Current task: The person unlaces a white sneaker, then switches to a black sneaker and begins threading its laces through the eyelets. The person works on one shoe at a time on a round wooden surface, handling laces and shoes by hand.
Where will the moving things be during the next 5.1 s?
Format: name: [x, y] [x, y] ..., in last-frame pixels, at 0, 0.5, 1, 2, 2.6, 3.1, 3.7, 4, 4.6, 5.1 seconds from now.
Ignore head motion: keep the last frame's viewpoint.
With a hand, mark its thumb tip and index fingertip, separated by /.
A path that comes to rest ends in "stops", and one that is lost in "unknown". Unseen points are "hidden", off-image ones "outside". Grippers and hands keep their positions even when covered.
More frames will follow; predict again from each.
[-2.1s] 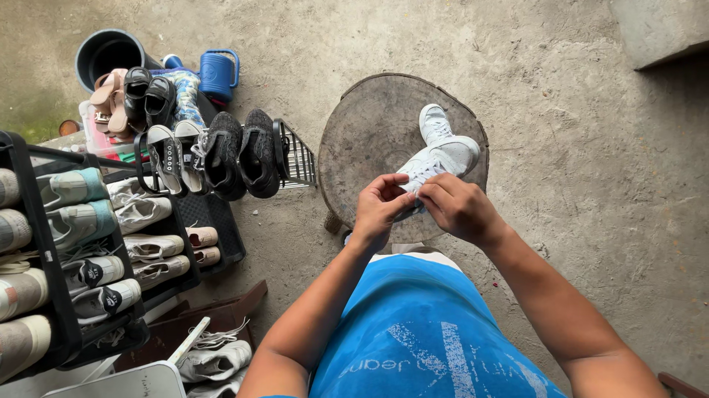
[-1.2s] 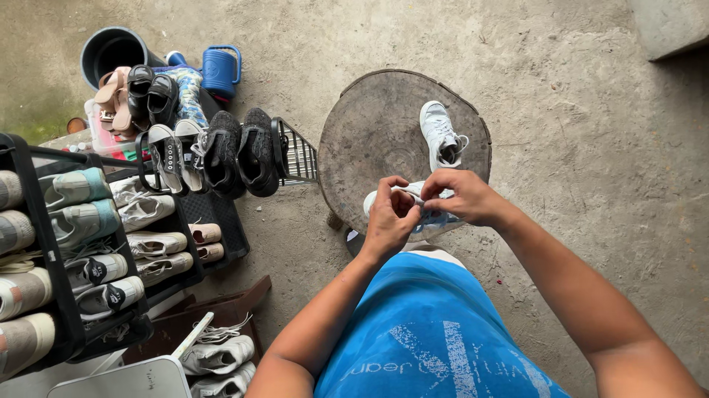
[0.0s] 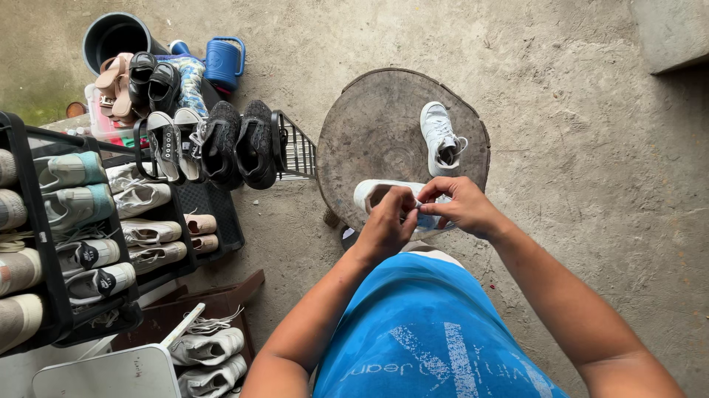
white sneaker: [401, 201] [402, 196] [407, 201] [423, 186] [415, 182] [403, 193] [403, 198] [411, 184] [392, 180] [395, 178]
left hand: [415, 212]/[409, 197] [412, 203]/[401, 197] [419, 208]/[411, 199] [414, 197]/[408, 185] [412, 200]/[414, 193] [413, 205]/[415, 195] [408, 195]/[402, 198] [388, 186]/[388, 193] [396, 192]/[400, 195] [386, 201]/[381, 191]
right hand: [422, 209]/[420, 203] [423, 203]/[422, 198] [423, 205]/[422, 202] [423, 200]/[418, 195] [424, 196]/[423, 192] [427, 200]/[423, 196] [426, 181]/[422, 178] [409, 214]/[411, 209] [392, 190]/[392, 187] [398, 169]/[392, 174]

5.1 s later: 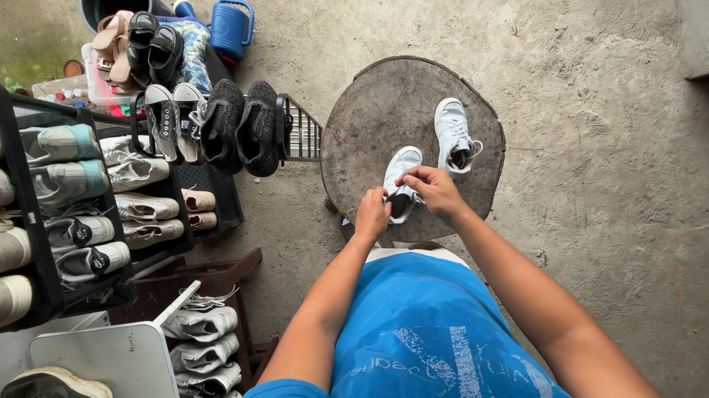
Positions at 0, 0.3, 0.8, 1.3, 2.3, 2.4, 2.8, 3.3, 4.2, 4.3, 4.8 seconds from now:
left hand: [390, 204]/[385, 194] [391, 203]/[389, 196] [396, 194]/[393, 190] [394, 194]/[395, 189] [395, 192]/[393, 191] [395, 192]/[393, 191] [395, 191]/[392, 191] [394, 193]/[391, 191] [336, 201]/[329, 197] [341, 204]/[337, 194] [392, 198]/[388, 197]
right hand: [405, 179]/[399, 183] [431, 176]/[418, 180] [408, 182]/[407, 182] [462, 177]/[461, 173] [405, 198]/[404, 192] [402, 200]/[403, 193] [397, 194]/[401, 194] [400, 197]/[403, 197] [402, 202]/[407, 196] [401, 201]/[404, 196] [398, 197]/[396, 190]

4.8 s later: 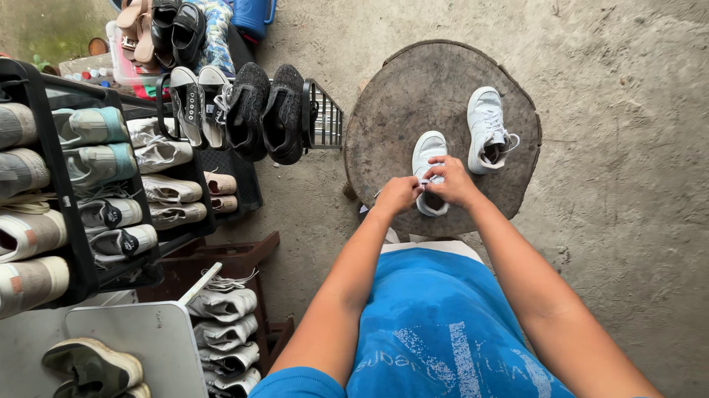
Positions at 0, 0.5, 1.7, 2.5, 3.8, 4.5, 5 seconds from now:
white sneaker: [430, 171] [437, 178] [419, 183] [426, 183] [423, 181] [428, 187] [429, 186]
left hand: [421, 189]/[417, 188] [380, 188]/[373, 184] [400, 190]/[399, 185] [430, 193]/[421, 209] [413, 205]/[409, 207] [420, 226]/[423, 213] [415, 225]/[427, 210]
right hand: [428, 188]/[427, 181] [448, 199]/[458, 181] [424, 204]/[432, 183] [438, 199]/[433, 207] [432, 214]/[429, 201] [434, 227]/[444, 213] [428, 221]/[424, 216]

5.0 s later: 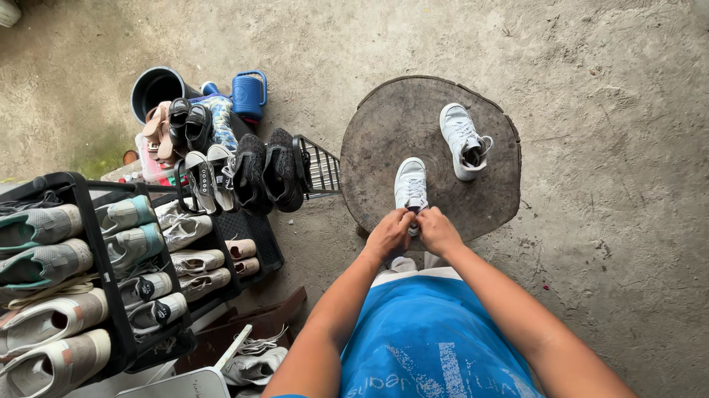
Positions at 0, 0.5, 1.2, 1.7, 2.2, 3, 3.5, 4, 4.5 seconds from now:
white sneaker: [411, 192] [412, 191] [418, 168] [406, 189] [364, 226] [334, 387] [292, 351] [280, 267] [295, 225]
white sneaker: [463, 142] [463, 142] [463, 157] [437, 177] [388, 207] [340, 393] [294, 354] [282, 262] [304, 222]
left hand: [406, 231]/[413, 213] [415, 235]/[416, 221] [435, 202]/[436, 199] [433, 222]/[427, 219] [410, 266]/[408, 266] outside [323, 395]/[318, 392] [293, 300]/[294, 296] [292, 254]/[295, 249]
right hand: [421, 226]/[416, 222] [469, 192]/[465, 183] [462, 194]/[460, 186] [460, 216]/[455, 209] [431, 247]/[425, 242] outside [333, 383]/[326, 379] [306, 293]/[303, 287] [313, 249]/[312, 245]

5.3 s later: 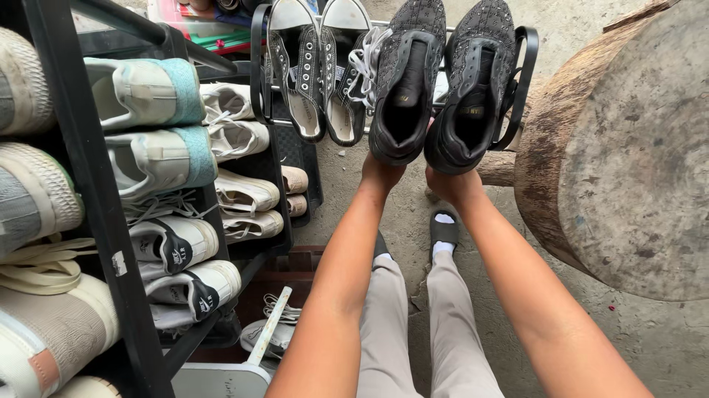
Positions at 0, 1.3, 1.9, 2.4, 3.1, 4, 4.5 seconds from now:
black knit sneaker: [408, 80] [369, 70] [503, 188] outside outside [663, 136] [663, 136]
black knit sneaker: [472, 86] [439, 95] [582, 209] outside outside outside outside
black shoelace: hidden hidden hidden hidden hidden [541, 87] [498, 78]
black shoelace: hidden hidden hidden hidden hidden [547, 99] [509, 84]
left hand: [400, 147]/[400, 138] [365, 151]/[354, 127] [461, 328]/[462, 300] [696, 360]/outside outside [594, 138]/[591, 132] [497, 110]/[490, 91]
right hand: [433, 160]/[429, 130] [434, 178]/[440, 154] [551, 326]/[567, 308] outside outside [699, 226]/outside [537, 146]/[544, 113]

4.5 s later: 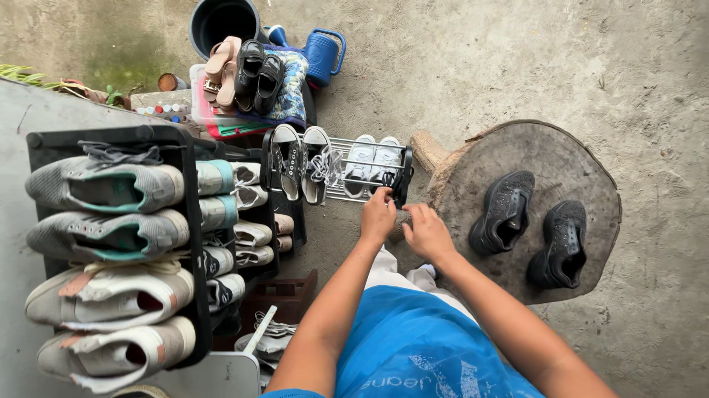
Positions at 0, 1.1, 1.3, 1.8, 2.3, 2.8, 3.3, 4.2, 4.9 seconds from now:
black shoelace: [390, 184] [468, 221] [519, 236] [611, 252] [562, 229] [540, 218] stops
black shoelace: [394, 188] [484, 234] [544, 255] [563, 275] [623, 313] [643, 301] [609, 285] [628, 247] [602, 220]
left hand: [393, 200]/[389, 189] [475, 230]/[480, 230] [534, 245]/[532, 247] [660, 278]/[649, 264] [614, 251]/[600, 239] [607, 292]/[613, 282] [554, 283]/[563, 257] [577, 236]/[573, 232] [599, 219]/[591, 216]
right hand: [403, 225]/[405, 208] [493, 252]/[498, 228] [536, 256]/[524, 250] [565, 270]/[549, 264] [622, 301]/[600, 299] [649, 297]/[629, 290] [655, 296]/[648, 281] [652, 254]/[645, 251] [585, 214]/[585, 213]

